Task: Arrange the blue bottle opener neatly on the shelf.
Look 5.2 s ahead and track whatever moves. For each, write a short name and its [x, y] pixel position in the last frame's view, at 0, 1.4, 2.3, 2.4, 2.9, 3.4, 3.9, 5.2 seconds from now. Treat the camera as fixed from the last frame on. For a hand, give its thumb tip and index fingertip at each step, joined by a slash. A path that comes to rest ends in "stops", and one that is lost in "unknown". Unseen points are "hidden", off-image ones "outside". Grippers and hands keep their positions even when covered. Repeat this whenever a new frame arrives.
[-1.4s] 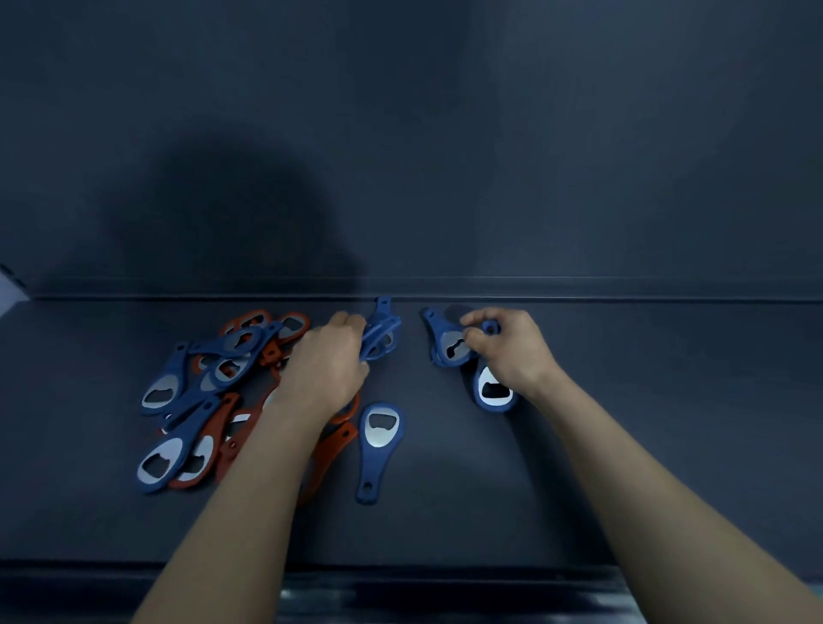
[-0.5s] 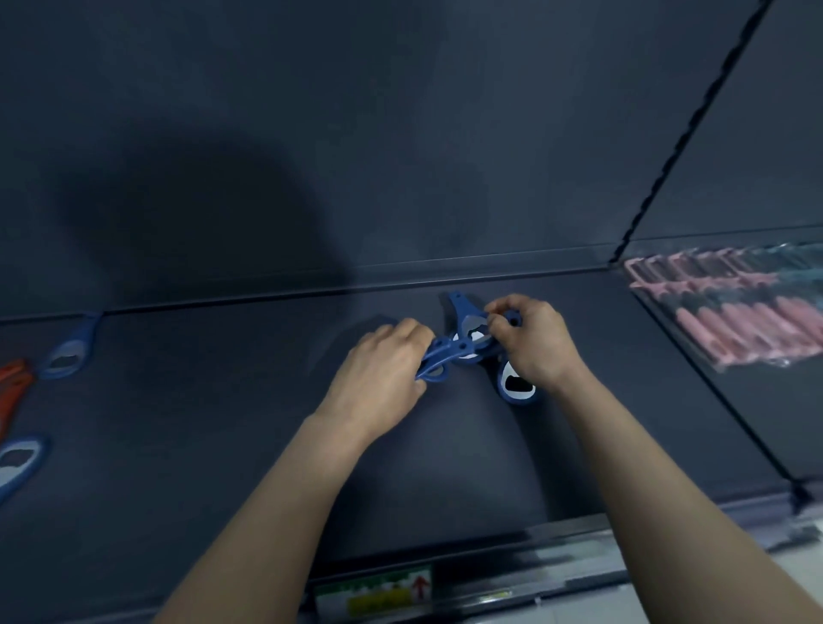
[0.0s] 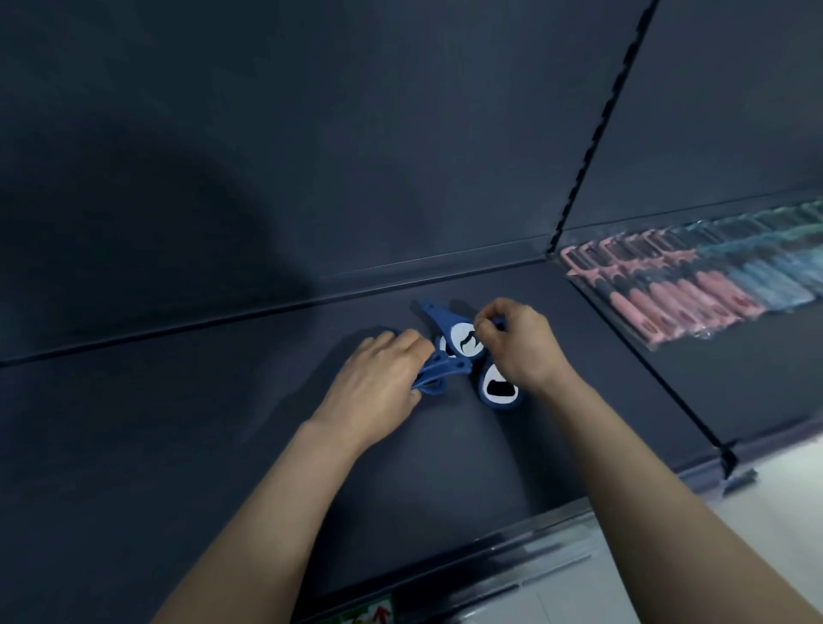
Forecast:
blue bottle opener: [457, 331] [518, 305] [505, 309] [503, 309] [500, 307] [495, 307] [498, 292] [506, 303]
blue bottle opener: [499, 382] [500, 391] [500, 391] [500, 391] [500, 391] [500, 391] [500, 391] [561, 349]
bunch of blue bottle openers: [437, 368] [366, 383] stops
blue bottle opener: hidden [487, 312] [478, 300] [478, 303] [486, 314] [476, 304] stops
left hand: [417, 376]/[429, 355] [474, 294]/[465, 301] [483, 315]/[479, 288] [493, 314]/[474, 303] [463, 303]/[475, 296] [477, 303]/[469, 278] [467, 319]/[459, 308] [529, 403]/[542, 377]
right hand: [482, 320]/[477, 328] [531, 302]/[529, 296] [521, 301]/[516, 294] [520, 300]/[515, 290] [519, 301]/[513, 292] [514, 299]/[509, 296] [509, 320]/[499, 316] [575, 358]/[592, 362]

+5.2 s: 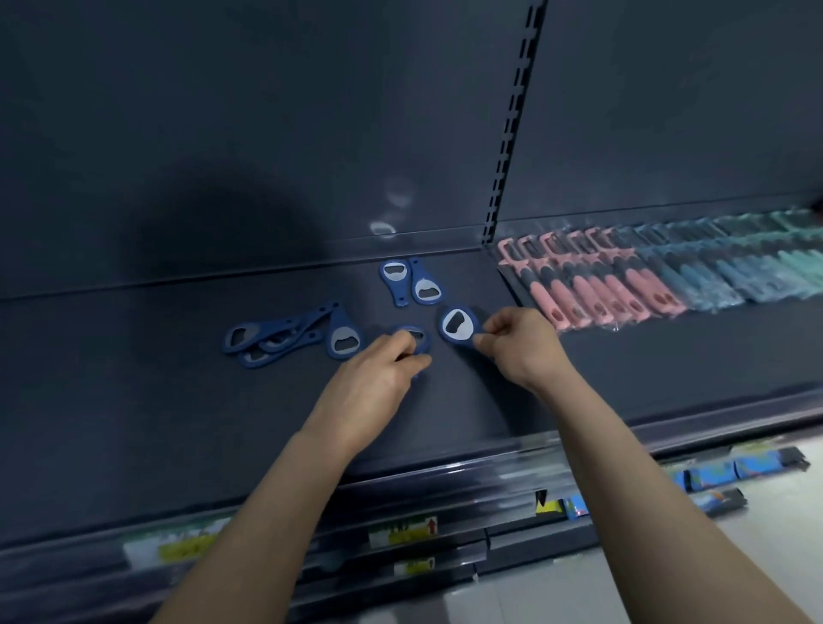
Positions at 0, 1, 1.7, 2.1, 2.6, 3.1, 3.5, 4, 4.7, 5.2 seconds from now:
blue bottle opener: [462, 327] [440, 330] [439, 336] [435, 340] [441, 330] [440, 326] stops
bunch of blue bottle openers: [270, 338] [270, 338] [270, 338] [270, 338] [270, 338] [270, 338] [275, 333] [250, 307] [294, 289] [280, 260]
blue bottle opener: [409, 338] [401, 354] [395, 331] [392, 341] [417, 344] [407, 336] stops
blue bottle opener: [342, 335] [342, 335] [342, 335] [342, 335] [342, 335] [342, 335] [313, 355] [292, 323] [370, 275] [348, 268]
left hand: [408, 369]/[428, 348] [405, 368]/[409, 346] [397, 332]/[375, 331] [377, 355]/[405, 330] [422, 360]/[423, 331] [387, 339]/[393, 319] [268, 348]/[257, 315] [239, 319]/[241, 299] [263, 296]/[286, 269] [257, 280]/[265, 253]
right hand: [473, 336]/[485, 340] [443, 348]/[448, 322] [442, 338]/[446, 336] [445, 343]/[440, 328] [449, 330]/[446, 310] [451, 309]/[444, 295] [331, 365]/[311, 320] [295, 336]/[309, 327] [374, 283]/[387, 268] [371, 280]/[368, 278]

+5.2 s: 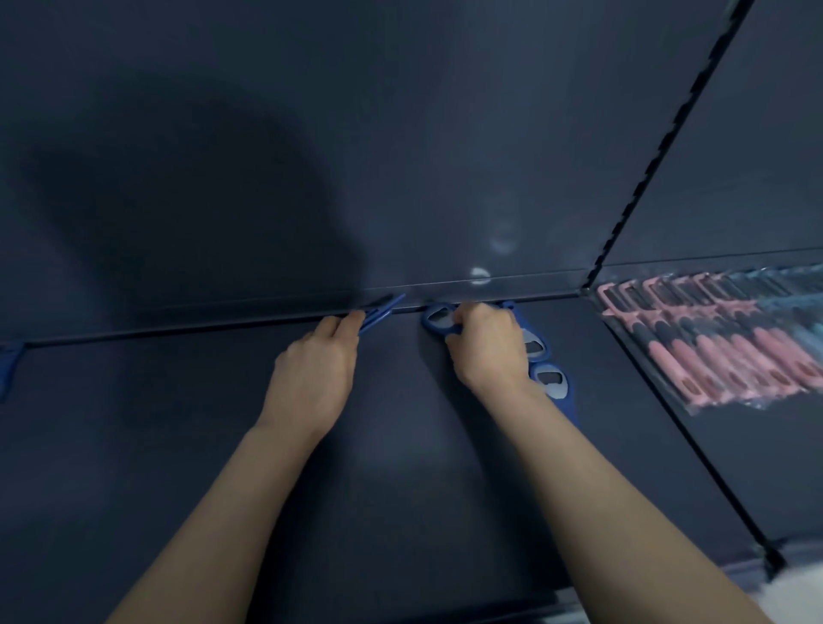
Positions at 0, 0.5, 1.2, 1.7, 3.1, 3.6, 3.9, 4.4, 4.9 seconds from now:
bunch of blue bottle openers: [375, 314] [397, 322] [390, 379] [376, 387] [402, 413] [407, 385] [420, 385] [363, 354] [355, 351]
blue bottle opener: [442, 319] [452, 322] [450, 325] [450, 325] [450, 325] [450, 325] [450, 325] [437, 333] [413, 354]
left hand: [348, 336]/[354, 302] [373, 340]/[379, 308] [387, 376]/[391, 357] [374, 366]/[376, 346] [394, 389]/[406, 402] [389, 370]/[409, 357] [426, 372]/[427, 369] [367, 354]/[368, 332] [358, 352]/[364, 330]
right hand: [469, 334]/[464, 331] [476, 326]/[471, 332] [444, 333]/[444, 343] [516, 381]/[511, 375] [553, 338]/[552, 337] [501, 336]/[502, 342] [439, 338]/[446, 344] [484, 352]/[466, 349] [406, 352]/[422, 352]

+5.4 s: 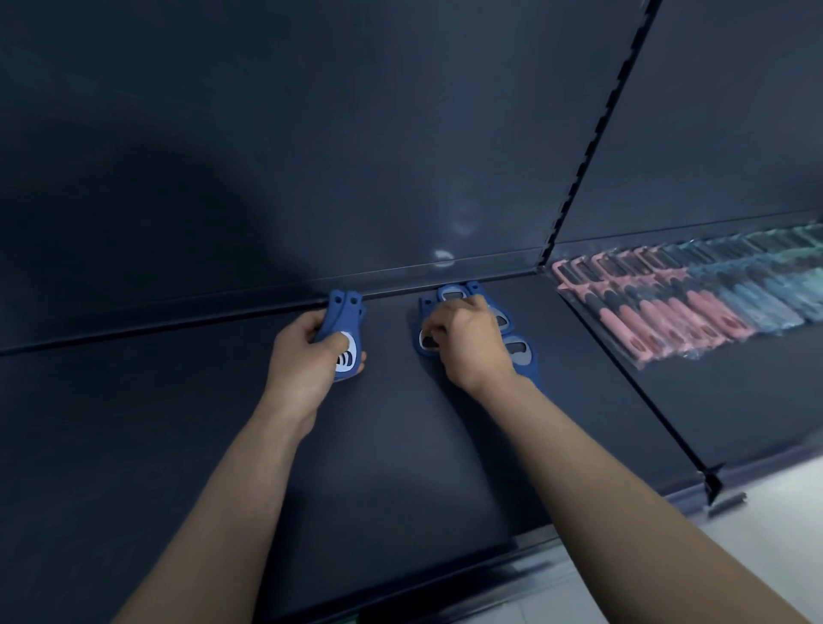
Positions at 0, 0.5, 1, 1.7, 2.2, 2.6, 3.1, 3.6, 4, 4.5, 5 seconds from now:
bunch of blue bottle openers: [342, 338] [363, 341] [420, 345] [394, 370] [392, 380] [404, 386] [424, 385] [360, 370] [355, 343] hidden hidden
blue bottle opener: hidden hidden [439, 339] [477, 378] [457, 373] [462, 365] hidden hidden hidden hidden [466, 370]
blue bottle opener: hidden hidden hidden hidden hidden hidden hidden [383, 370] [381, 345] [396, 325] [395, 314]
left hand: [343, 340]/[352, 318] [366, 342]/[366, 319] [443, 342]/[434, 326] [407, 354]/[408, 348] [407, 366]/[408, 361] [424, 374]/[414, 362] [430, 385]/[439, 355] [376, 360]/[364, 350] [364, 321]/[359, 319] [325, 340]/[337, 307] [325, 348]/[340, 308]
right hand: [450, 334]/[425, 328] [462, 303]/[455, 292] [443, 327]/[452, 330] [475, 384]/[468, 381] [462, 416]/[462, 401] [473, 407]/[468, 392] [448, 362]/[449, 321] [408, 376]/[406, 365] [396, 375]/[401, 354] [408, 340]/[419, 348] [398, 329]/[410, 330]

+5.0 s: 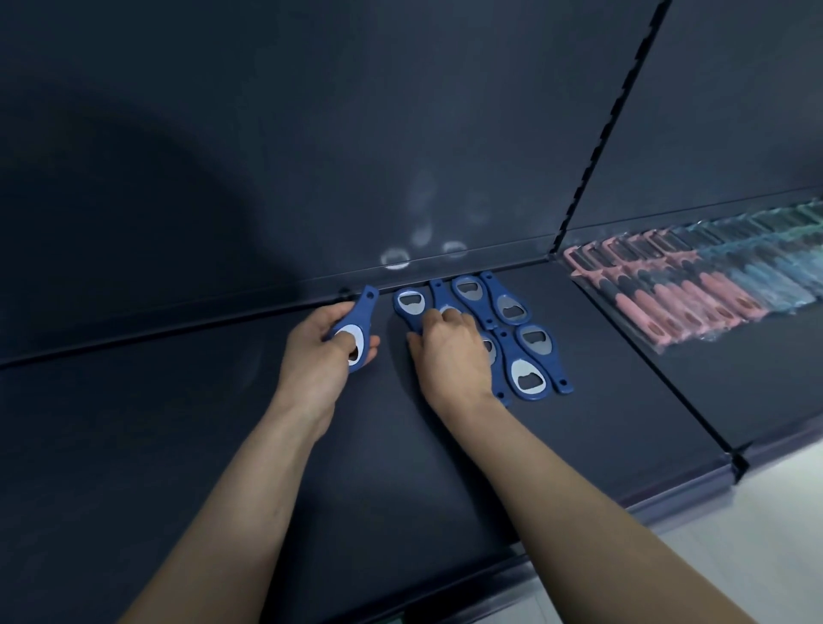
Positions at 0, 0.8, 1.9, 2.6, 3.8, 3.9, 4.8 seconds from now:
blue bottle opener: [355, 332] [404, 361] [390, 396] [437, 417] [463, 385] stops
left hand: [346, 345]/[359, 304] [384, 351]/[371, 342] [365, 383]/[348, 399] [436, 444]/[443, 402] [424, 353]/[421, 311] [427, 350]/[428, 310] [343, 391]/[358, 350]
right hand: [417, 323]/[429, 323] [441, 386]/[444, 367] [541, 336]/[529, 329] [536, 365]/[532, 340] [555, 324]/[531, 306] [550, 324]/[525, 302] [444, 338]/[439, 304]

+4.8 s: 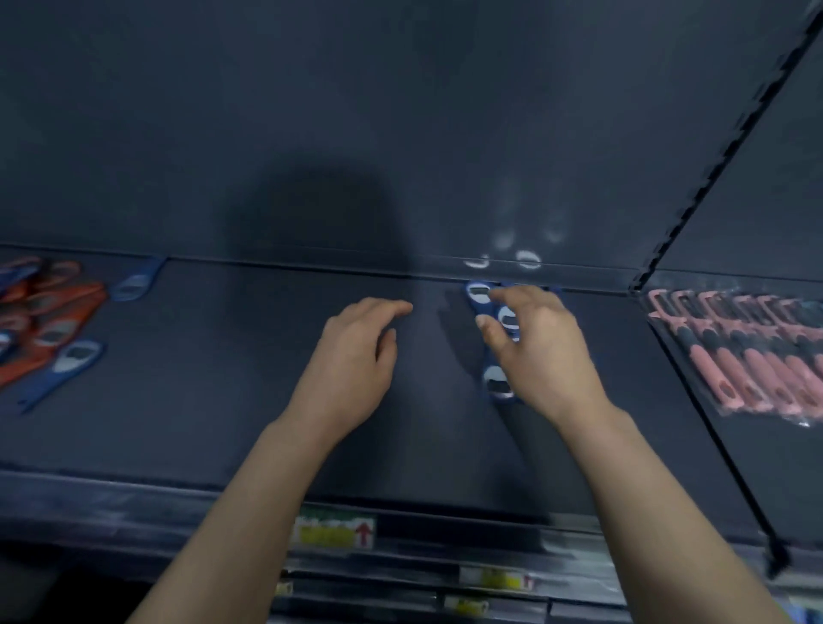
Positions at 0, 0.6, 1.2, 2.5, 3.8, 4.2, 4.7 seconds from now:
handful of blue bottle openers: hidden outside outside [4, 295] outside outside [9, 294]
handful of blue bottle openers: hidden outside outside [96, 245] [46, 261] outside [61, 274]
left hand: [387, 329]/[409, 304] outside outside outside outside outside outside/[11, 270]
right hand: [482, 316]/[490, 290] [48, 314]/[75, 276] outside [94, 249]/[99, 239] [45, 268]/[59, 249] outside [38, 288]/[67, 248]

